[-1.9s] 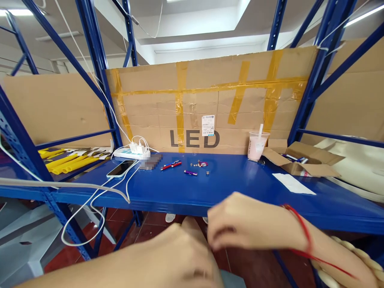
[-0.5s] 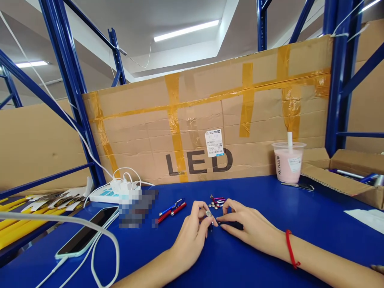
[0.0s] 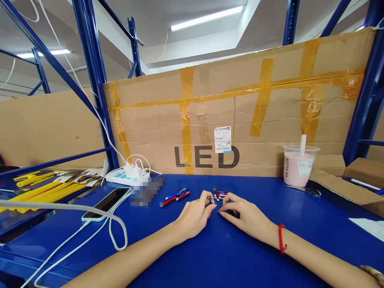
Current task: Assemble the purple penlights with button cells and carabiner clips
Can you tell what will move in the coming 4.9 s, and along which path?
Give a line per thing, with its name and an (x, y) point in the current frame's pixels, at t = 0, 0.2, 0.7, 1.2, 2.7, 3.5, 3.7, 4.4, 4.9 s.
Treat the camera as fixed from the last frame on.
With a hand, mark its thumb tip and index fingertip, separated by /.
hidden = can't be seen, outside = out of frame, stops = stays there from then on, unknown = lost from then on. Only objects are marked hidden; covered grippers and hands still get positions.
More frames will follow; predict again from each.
purple penlight body: (208, 200) (212, 198) (219, 200) (219, 204) (226, 214) (224, 219) (223, 214) hidden hidden
left hand: (212, 203)/(213, 202) (215, 201)/(215, 199) (221, 204)/(220, 205) (224, 207)/(223, 206) (228, 216)/(226, 218) (230, 222)/(226, 220) (229, 219)/(225, 216) (225, 214)/(220, 207) (226, 213)/(221, 205)
right hand: (222, 211)/(219, 215) (222, 210)/(220, 214) (228, 195)/(225, 198) (227, 203)/(224, 203) (235, 185)/(253, 203) (233, 185)/(254, 205) (227, 193)/(246, 209) (227, 212)/(227, 212) (227, 210)/(226, 213)

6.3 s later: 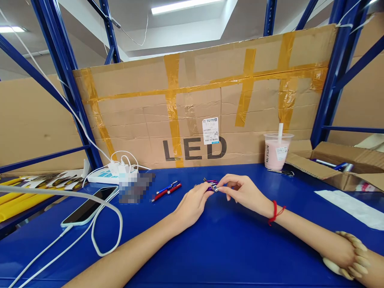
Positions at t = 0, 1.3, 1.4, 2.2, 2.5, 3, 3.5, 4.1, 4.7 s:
purple penlight body: (211, 188) (213, 204) (214, 204) (212, 193) (211, 194) (214, 199) (212, 198) stops
small silver end cap: (216, 189) (218, 203) (218, 204) (216, 193) (216, 194) (219, 199) (217, 198) (216, 196) (216, 195)
left hand: (211, 190)/(213, 196) (214, 205)/(213, 209) (214, 205)/(212, 208) (210, 194)/(216, 192) (211, 195)/(217, 194) (215, 199)/(221, 201) (214, 199)/(218, 200) (212, 197)/(212, 200) (214, 198)/(215, 197)
right hand: (217, 187)/(218, 189) (217, 202)/(226, 216) (215, 203)/(227, 218) (215, 192)/(218, 195) (219, 194)/(218, 193) (217, 197)/(220, 198) (216, 198)/(219, 198) (216, 195)/(218, 196) (214, 194)/(221, 203)

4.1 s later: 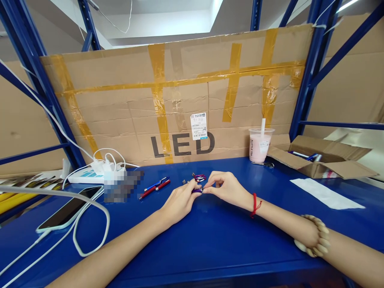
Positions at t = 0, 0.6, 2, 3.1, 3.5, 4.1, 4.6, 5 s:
small silver end cap: (202, 190) (201, 190) (205, 196) (202, 186) (202, 183) (202, 187) (203, 194) (203, 193)
left hand: (198, 192)/(198, 195) (200, 192)/(201, 191) (201, 196)/(206, 199) (198, 190)/(205, 184) (195, 185)/(202, 182) (197, 189)/(202, 189) (200, 195)/(202, 200) (201, 195)/(206, 196)
right hand: (202, 189)/(204, 190) (199, 188)/(207, 197) (203, 195)/(206, 196) (200, 187)/(205, 192) (204, 182)/(203, 181) (204, 186)/(202, 186) (203, 190)/(205, 195) (202, 193)/(206, 197)

